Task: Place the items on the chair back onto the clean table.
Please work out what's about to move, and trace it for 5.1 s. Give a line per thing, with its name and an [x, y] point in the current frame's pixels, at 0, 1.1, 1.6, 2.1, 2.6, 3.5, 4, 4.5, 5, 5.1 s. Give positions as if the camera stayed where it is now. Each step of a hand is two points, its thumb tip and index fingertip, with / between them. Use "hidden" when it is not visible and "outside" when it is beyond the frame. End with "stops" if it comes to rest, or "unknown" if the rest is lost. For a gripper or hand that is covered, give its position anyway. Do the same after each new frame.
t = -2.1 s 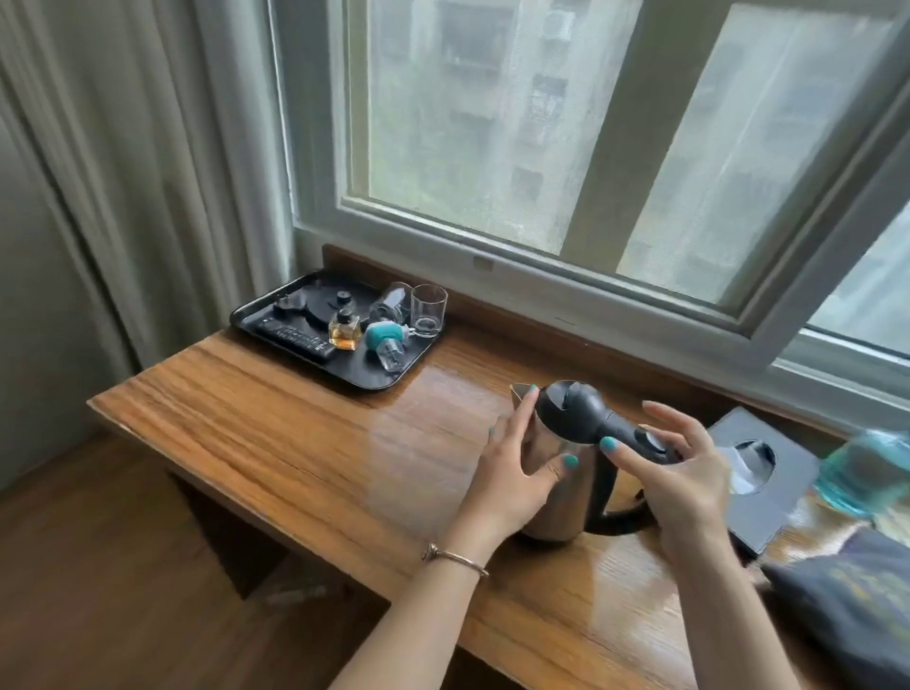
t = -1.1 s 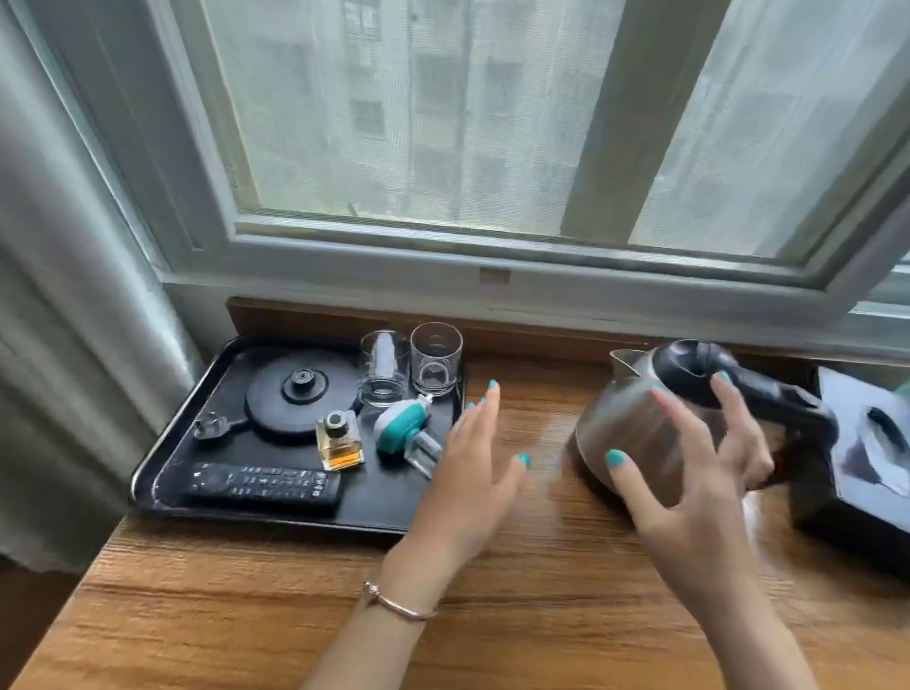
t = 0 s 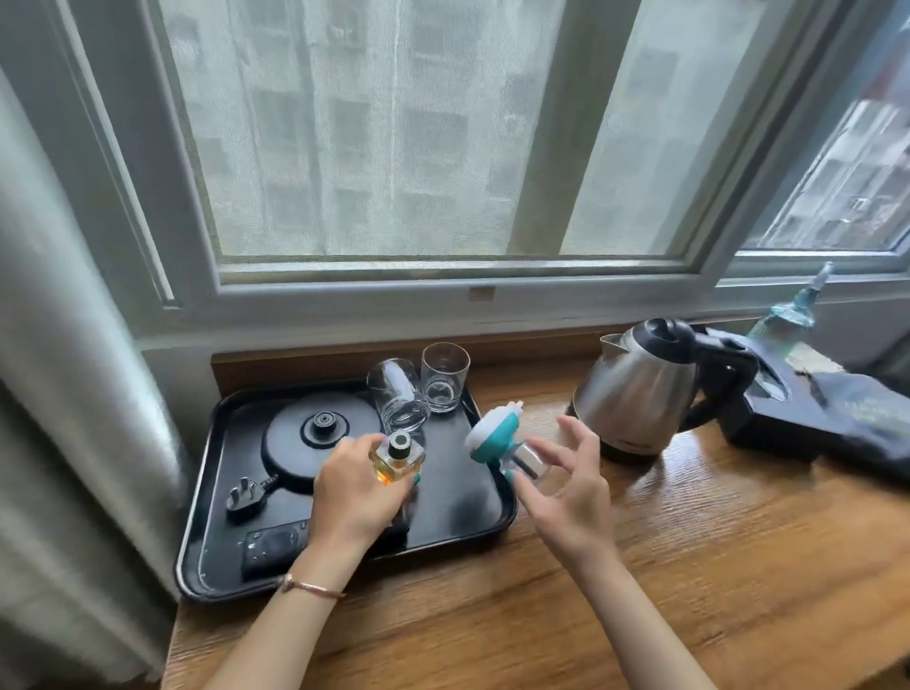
amber glass perfume bottle: [397, 460] [588, 542] [577, 539] stops
teal and white plug-in mosquito repellent: [505, 440] [680, 549] [658, 542] stops
clear drinking glass: [444, 377] [444, 377] [444, 377] [446, 376] [473, 363] [490, 342] [482, 368] [447, 379] [443, 378] [441, 372]
left hand: [416, 478]/[391, 445] [613, 572]/[566, 467] [407, 433]/[363, 385] [417, 410]/[373, 339] [498, 398]/[471, 321] [496, 394]/[464, 321] [438, 454]/[390, 382] [407, 456]/[370, 409] [397, 460]/[370, 423] [396, 458]/[369, 422]
right hand: [507, 480]/[552, 424] [669, 586]/[730, 541] [481, 409]/[503, 368] [435, 402]/[459, 357] [468, 412]/[482, 298] [547, 382]/[523, 303] [475, 391]/[496, 336] [441, 400]/[449, 352] [444, 401]/[466, 358] [432, 405]/[459, 366]

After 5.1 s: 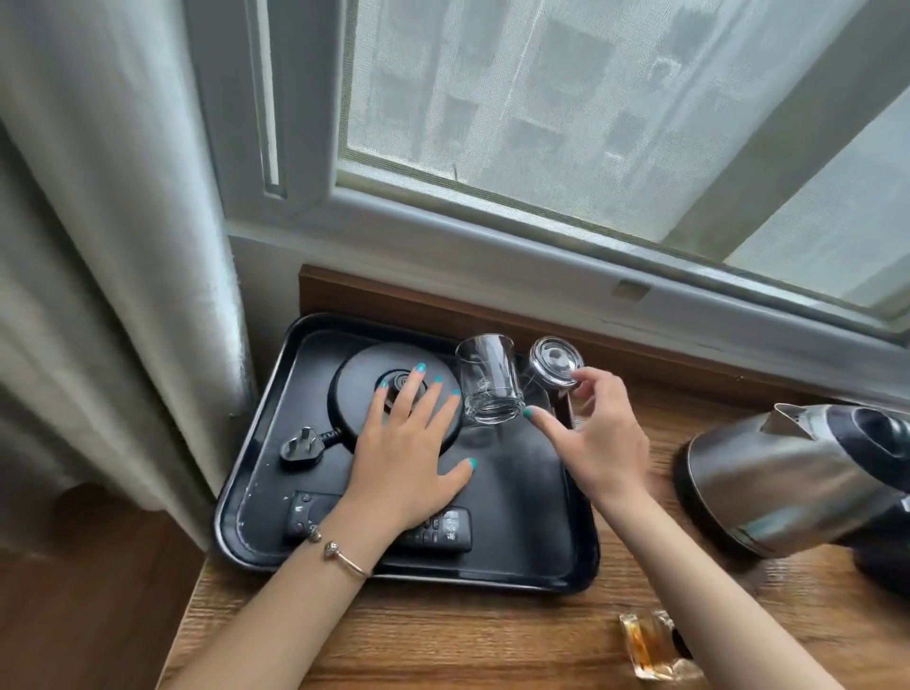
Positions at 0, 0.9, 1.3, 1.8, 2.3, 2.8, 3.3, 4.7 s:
clear drinking glass: [489, 378] [544, 434] [632, 479] [650, 502] [519, 432] [498, 406] [492, 372] [491, 367]
left hand: [473, 457]/[449, 397] [467, 466]/[478, 366] [611, 527]/[617, 391] [654, 598]/[617, 438] [426, 449]/[420, 383] [405, 445]/[398, 385] [404, 445]/[398, 381] [534, 653]/[514, 576]
right hand: [530, 408]/[577, 374] [544, 500]/[581, 440] [696, 576]/[686, 447] [674, 585]/[709, 446] [494, 443]/[549, 404] [481, 448]/[528, 407] [474, 408]/[507, 401] [828, 494]/outside

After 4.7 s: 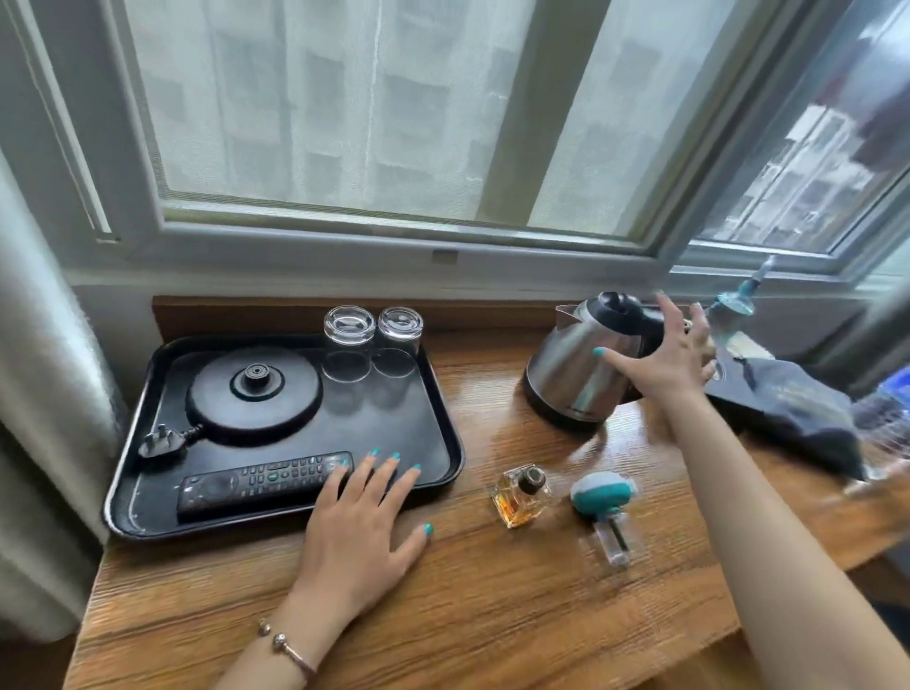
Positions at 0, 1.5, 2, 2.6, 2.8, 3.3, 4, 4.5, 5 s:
stainless steel electric kettle: [586, 363] [341, 324] [167, 281] [219, 311] [242, 319] [239, 316] [245, 310] stops
left hand: [424, 536]/[406, 495] [368, 449]/[242, 282] [191, 368]/[32, 232] [254, 361]/[152, 291] [270, 366]/[163, 303] [274, 367]/[171, 299] [279, 364]/[182, 311] [287, 366]/[179, 315] [277, 370]/[174, 308]
right hand: [597, 352]/[651, 302] [357, 330]/[326, 179] [219, 181]/[169, 39] [254, 228]/[238, 168] [284, 221]/[280, 196] [289, 236]/[296, 231] [292, 231]/[303, 226] [283, 229]/[292, 225] [291, 232]/[303, 228]

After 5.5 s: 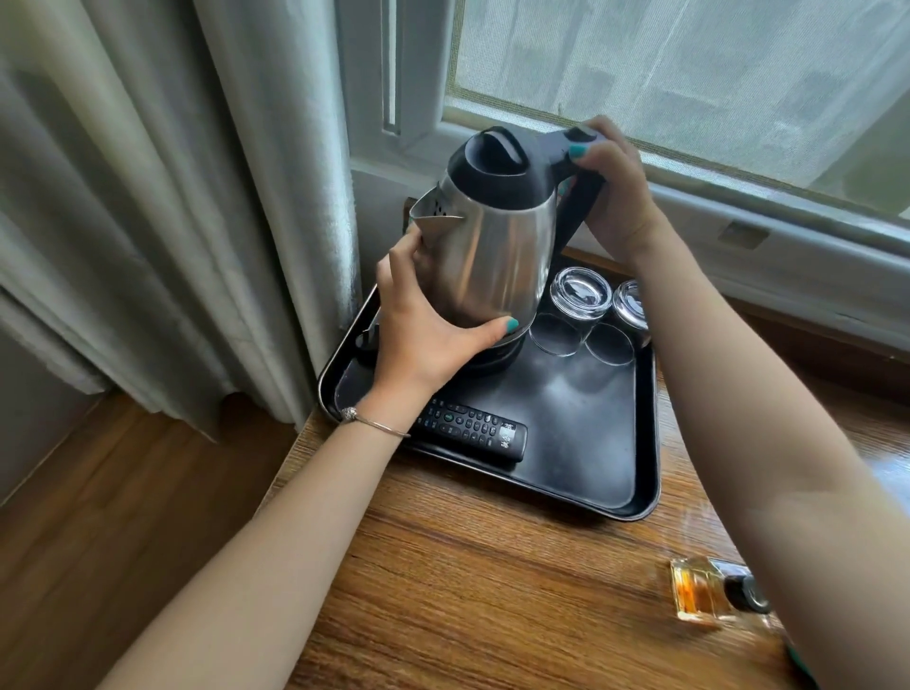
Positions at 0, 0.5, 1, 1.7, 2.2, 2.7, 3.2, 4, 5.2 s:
left hand: [504, 325]/[426, 239] [507, 318]/[431, 223] [501, 330]/[424, 237] [549, 407]/[528, 334] [574, 375]/[588, 289] [680, 474]/[680, 377] outside outside outside
right hand: [568, 157]/[573, 154] [581, 162]/[587, 162] [567, 177]/[571, 169] [552, 315]/[588, 255] [625, 350]/[659, 306] [707, 455]/[742, 412] outside outside outside

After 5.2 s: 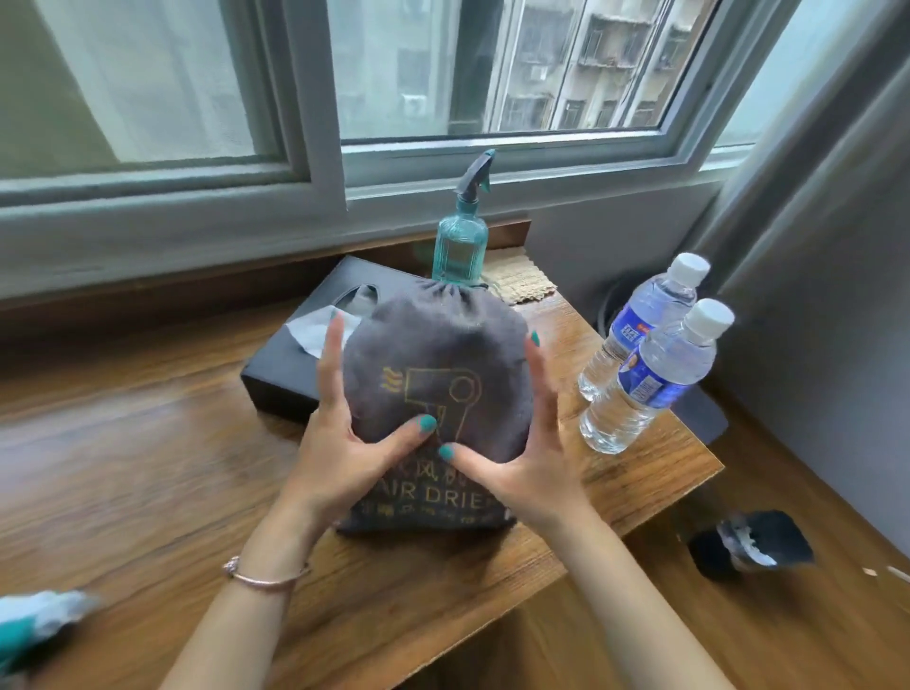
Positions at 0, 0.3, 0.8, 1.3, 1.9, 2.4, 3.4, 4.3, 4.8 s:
gray hair dryer bag: [431, 405] [429, 466] [434, 505] [425, 481] outside outside outside outside outside
left hand: [428, 427]/[344, 311] [424, 519]/[398, 403] [444, 550]/[397, 363] [413, 521]/[398, 420] outside unknown
right hand: [447, 451]/[523, 345] [457, 508]/[475, 379] [468, 517]/[463, 429] [441, 518]/[453, 434] [111, 420]/[146, 327] outside outside outside outside

